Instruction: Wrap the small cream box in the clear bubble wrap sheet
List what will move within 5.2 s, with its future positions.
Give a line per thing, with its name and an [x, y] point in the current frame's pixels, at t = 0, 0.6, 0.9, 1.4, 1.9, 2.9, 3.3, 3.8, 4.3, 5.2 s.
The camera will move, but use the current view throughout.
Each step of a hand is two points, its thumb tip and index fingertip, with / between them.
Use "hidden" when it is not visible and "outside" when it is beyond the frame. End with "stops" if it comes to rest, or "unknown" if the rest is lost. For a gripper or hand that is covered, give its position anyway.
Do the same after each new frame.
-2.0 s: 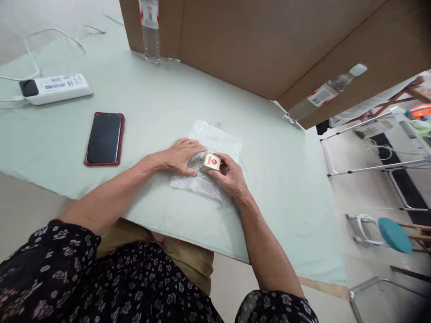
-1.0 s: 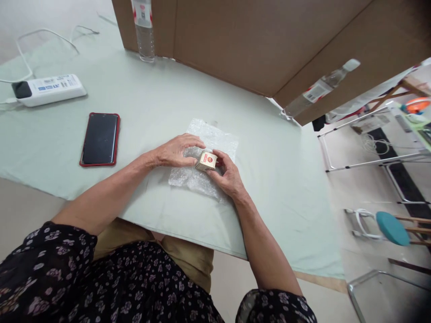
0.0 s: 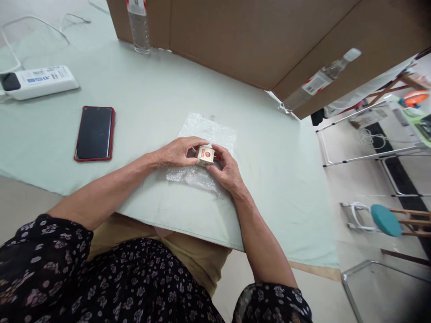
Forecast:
clear bubble wrap sheet: [202, 153] [202, 153] [202, 153] [203, 153] [208, 143] [206, 143] stops
left hand: [198, 160]/[210, 145] [196, 160]/[211, 147] [196, 160]/[210, 149] [200, 160]/[209, 147] [204, 156]/[198, 155] [205, 151]/[198, 154] [204, 150]/[199, 153] [203, 151]/[198, 153] [190, 151]/[195, 141] [184, 150]/[190, 145]
right hand: [205, 165]/[209, 145] [206, 166]/[208, 146] [219, 166]/[221, 153] [207, 182]/[201, 182] [211, 154]/[213, 158] [210, 153]/[211, 158] [211, 152]/[212, 157] [228, 150]/[226, 149] [204, 161]/[200, 156] [199, 163]/[197, 155]

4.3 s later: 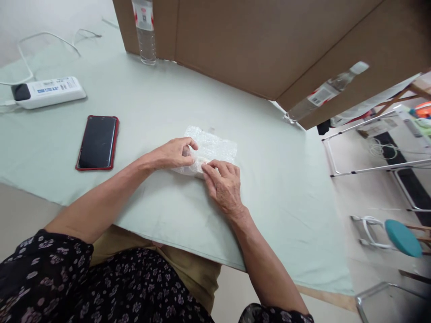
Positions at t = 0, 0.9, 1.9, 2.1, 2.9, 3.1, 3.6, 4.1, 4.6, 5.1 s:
left hand: [192, 161]/[197, 151] [186, 160]/[192, 154] [187, 156]/[181, 152] [187, 157]/[177, 157] [193, 163]/[189, 162] [191, 165]/[189, 163] [195, 163]/[191, 160] [199, 160]/[194, 158] [197, 156]/[193, 155] [195, 162]/[203, 157]

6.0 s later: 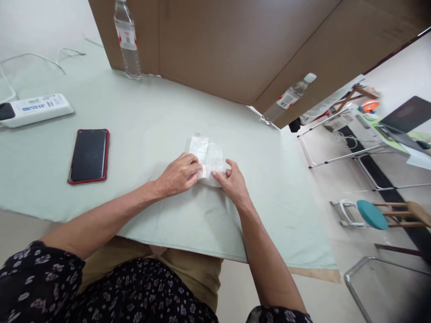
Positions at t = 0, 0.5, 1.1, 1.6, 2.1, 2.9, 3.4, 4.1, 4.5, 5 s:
clear bubble wrap sheet: [207, 163] [204, 163] [200, 159] [201, 156] [201, 158] [200, 160] [202, 159] [204, 160] [204, 160] [203, 164]
left hand: [196, 172]/[201, 172] [198, 173]/[202, 174] [196, 174]/[204, 159] [201, 167]/[196, 171] [195, 170]/[202, 162] [196, 170]/[202, 169] [195, 171]/[203, 169] [197, 170]/[203, 167] [196, 170]/[202, 167] [195, 169]/[195, 162]
right hand: [212, 171]/[223, 160] [209, 164]/[218, 152] [202, 169]/[200, 156] [208, 176]/[198, 155] [209, 165]/[202, 153] [200, 155]/[203, 155] [199, 154]/[203, 155] [200, 155]/[202, 155] [200, 155]/[201, 155] [199, 160]/[198, 158]

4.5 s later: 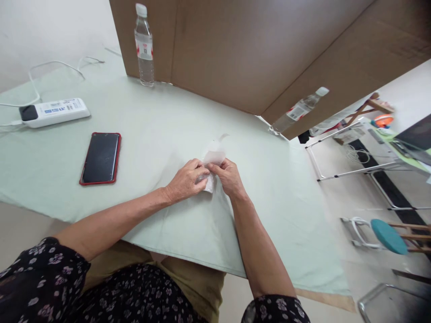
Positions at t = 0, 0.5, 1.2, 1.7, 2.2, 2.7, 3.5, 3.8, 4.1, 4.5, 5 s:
clear bubble wrap sheet: [211, 169] [210, 172] [208, 175] [208, 178] [209, 179] [210, 171] [210, 173] [208, 183] [205, 186] [206, 175] [207, 178]
left hand: [203, 178]/[209, 176] [202, 177]/[202, 169] [206, 178]/[203, 172] [207, 179]/[205, 174] [205, 180]/[208, 172] [205, 178]/[206, 170] [206, 178]/[207, 170] [200, 181]/[206, 175] [195, 182]/[206, 176] [201, 184]/[209, 170] [207, 182]/[210, 173]
right hand: [208, 164]/[209, 163] [207, 168]/[206, 166] [208, 174]/[207, 174] [209, 177]/[207, 177] [214, 179]/[215, 169] [211, 165]/[208, 163] [214, 170]/[211, 169] [213, 180]/[207, 176] [206, 196]/[204, 177] [212, 176]/[209, 173] [222, 179]/[223, 168]

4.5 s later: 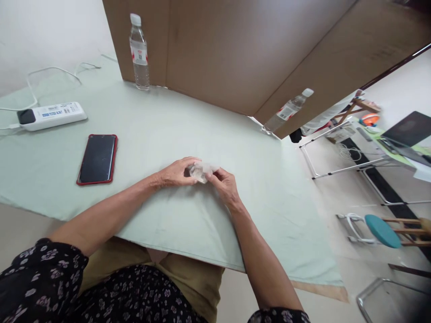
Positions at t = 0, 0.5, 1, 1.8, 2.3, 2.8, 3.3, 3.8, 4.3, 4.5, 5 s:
small cream box with red logo: [199, 174] [202, 178] [202, 182] [200, 182] [200, 183] [199, 184] [199, 186] [200, 190] [202, 189] [201, 188] [201, 184]
clear bubble wrap sheet: [201, 172] [202, 175] [203, 179] [202, 178] [202, 179] [201, 180] [201, 181] [201, 187] [203, 186] stops
left hand: [196, 182]/[204, 168] [202, 179]/[204, 170] [203, 185]/[207, 173] [205, 175]/[205, 173] [203, 179]/[202, 179] [203, 180]/[205, 178] [203, 182]/[207, 179] [201, 191]/[204, 186] [204, 184]/[202, 185] [206, 181]/[202, 184] [209, 172]/[204, 178]
right hand: [207, 173]/[204, 171] [215, 175]/[217, 165] [199, 187]/[201, 175] [205, 182]/[214, 162] [204, 181]/[212, 164] [204, 182]/[212, 164] [204, 185]/[209, 165] [210, 176]/[208, 175] stops

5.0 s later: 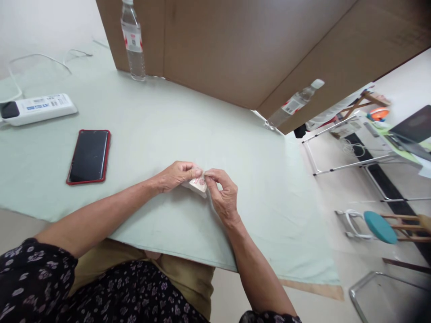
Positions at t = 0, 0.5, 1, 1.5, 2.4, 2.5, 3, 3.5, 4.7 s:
small cream box with red logo: [198, 184] [195, 179] [197, 177] [197, 178] [197, 177] stops
clear bubble wrap sheet: [199, 182] [195, 178] [195, 177] stops
left hand: [206, 172]/[201, 177] [202, 166]/[198, 171] [198, 173]/[200, 170] [195, 174]/[197, 171] [196, 171]/[197, 162] [197, 173]/[198, 160] [195, 177]/[199, 158] [189, 176]/[197, 157] [190, 181]/[199, 159]
right hand: [208, 177]/[203, 177] [196, 187]/[197, 173] [202, 185]/[199, 174] [200, 185]/[197, 177] [200, 184]/[196, 180] [200, 184]/[194, 179] [199, 184]/[194, 177] [200, 184]/[197, 176] [198, 184]/[201, 167]

